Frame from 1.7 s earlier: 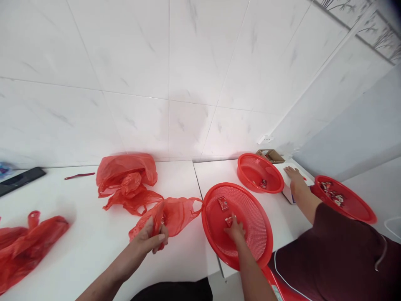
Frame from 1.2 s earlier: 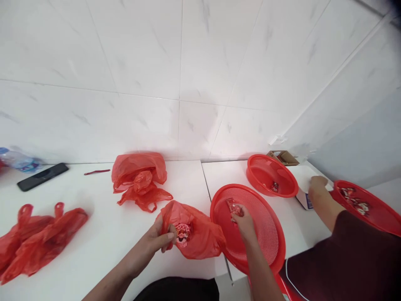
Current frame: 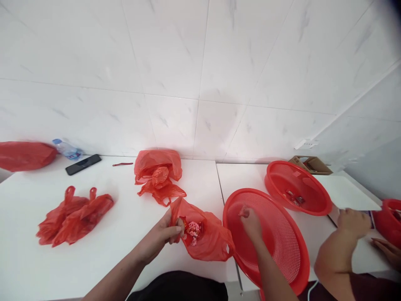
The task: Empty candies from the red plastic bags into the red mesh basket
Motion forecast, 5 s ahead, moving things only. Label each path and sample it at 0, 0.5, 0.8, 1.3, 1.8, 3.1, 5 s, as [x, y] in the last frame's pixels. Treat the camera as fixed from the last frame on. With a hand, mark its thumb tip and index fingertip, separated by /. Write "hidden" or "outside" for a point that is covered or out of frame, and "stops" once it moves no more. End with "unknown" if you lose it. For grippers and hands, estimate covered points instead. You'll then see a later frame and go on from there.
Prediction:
red plastic bag: [202, 232] [199, 234] [189, 231] [180, 241] [181, 238] [175, 253] [133, 229]
red wrapped candy: [243, 212] [203, 205] [198, 207] [188, 203] hidden hidden hidden
left hand: [181, 228]/[186, 203] [177, 230]/[183, 203] [169, 238]/[177, 207] [157, 234]/[165, 203] [151, 236]/[162, 205] [170, 245]/[178, 236] [109, 237]/[121, 232]
right hand: [246, 213]/[244, 213] [230, 203]/[228, 199] [202, 208]/[199, 198] [207, 207]/[207, 198] [207, 238]/[215, 222] [177, 227]/[177, 243] unknown

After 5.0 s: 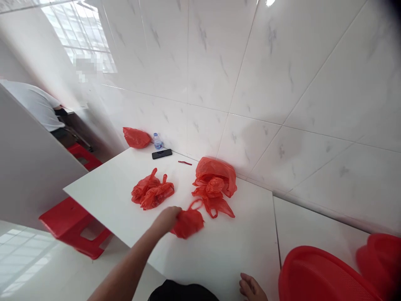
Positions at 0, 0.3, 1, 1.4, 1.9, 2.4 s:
red plastic bag: [187, 222] [155, 199] stops
red plastic bag: [215, 206] [215, 206] [234, 213] [225, 237] [232, 260] [236, 256]
left hand: [174, 219]/[181, 220] [177, 206]/[180, 194] [218, 212]/[222, 208] [221, 239]/[219, 229] [216, 252]/[214, 246] [231, 244]/[226, 244]

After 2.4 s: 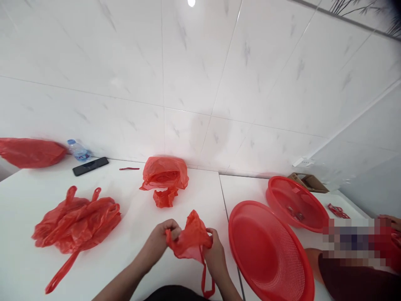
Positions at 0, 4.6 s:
red plastic bag: [190, 240] [184, 220]
left hand: [181, 233]/[177, 235] [176, 213]/[176, 216]

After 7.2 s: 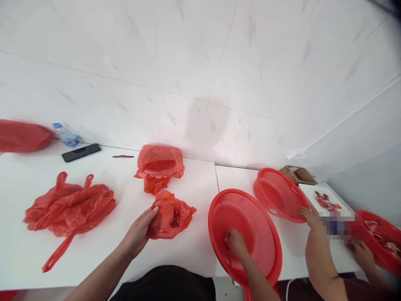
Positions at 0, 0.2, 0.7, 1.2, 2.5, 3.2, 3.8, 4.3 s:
red plastic bag: [170, 217] [168, 217] [160, 219] [160, 212] [170, 220] [164, 255] [166, 249] [168, 248]
red and white wrapped candy: [227, 240] [212, 218] hidden hidden hidden hidden hidden hidden
left hand: [160, 207]/[163, 211] [156, 206]/[160, 208] [147, 205]/[152, 201] [133, 194]/[139, 197] [138, 209]/[140, 215] [175, 239]/[178, 224] [168, 228]/[171, 229] [167, 238]/[169, 237]
right hand: [227, 233]/[229, 236] [210, 215]/[212, 217] [185, 217]/[194, 202] [188, 206]/[188, 212] [223, 201]/[223, 203] [172, 226]/[175, 229] [175, 231]/[173, 221] [181, 220]/[178, 220]

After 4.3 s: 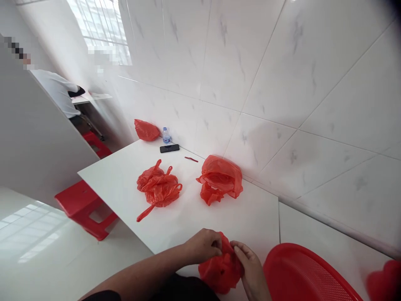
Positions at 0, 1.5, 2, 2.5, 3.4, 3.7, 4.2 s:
red plastic bag: [221, 268] [165, 182] [163, 177] stops
red plastic bag: [211, 194] [211, 194] [212, 192] [228, 242] [224, 247] [231, 250] [229, 231]
left hand: [218, 255]/[220, 256] [175, 198]/[177, 188] [217, 214]/[219, 203] [213, 278]/[222, 279] [228, 254]/[228, 248] [225, 245]/[220, 242] [200, 208]/[197, 206]
right hand: [236, 246]/[230, 242] [227, 274]/[225, 267] unknown

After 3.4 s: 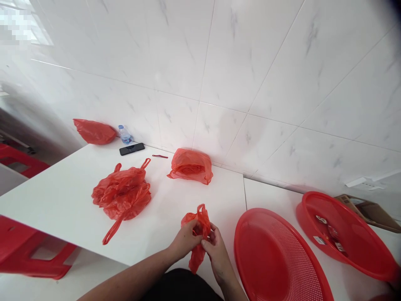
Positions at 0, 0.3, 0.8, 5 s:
red plastic bag: [197, 234] [203, 234] [201, 217] [282, 244]
red mesh basket: [348, 234] [348, 234] [348, 234] [400, 214]
left hand: [203, 238]/[202, 233] [199, 231]/[195, 231] [171, 205]/[168, 204] [282, 241]/[282, 236]
right hand: [202, 239]/[206, 222] [210, 241]/[209, 231] [233, 226]/[232, 226] [390, 251]/[391, 247]

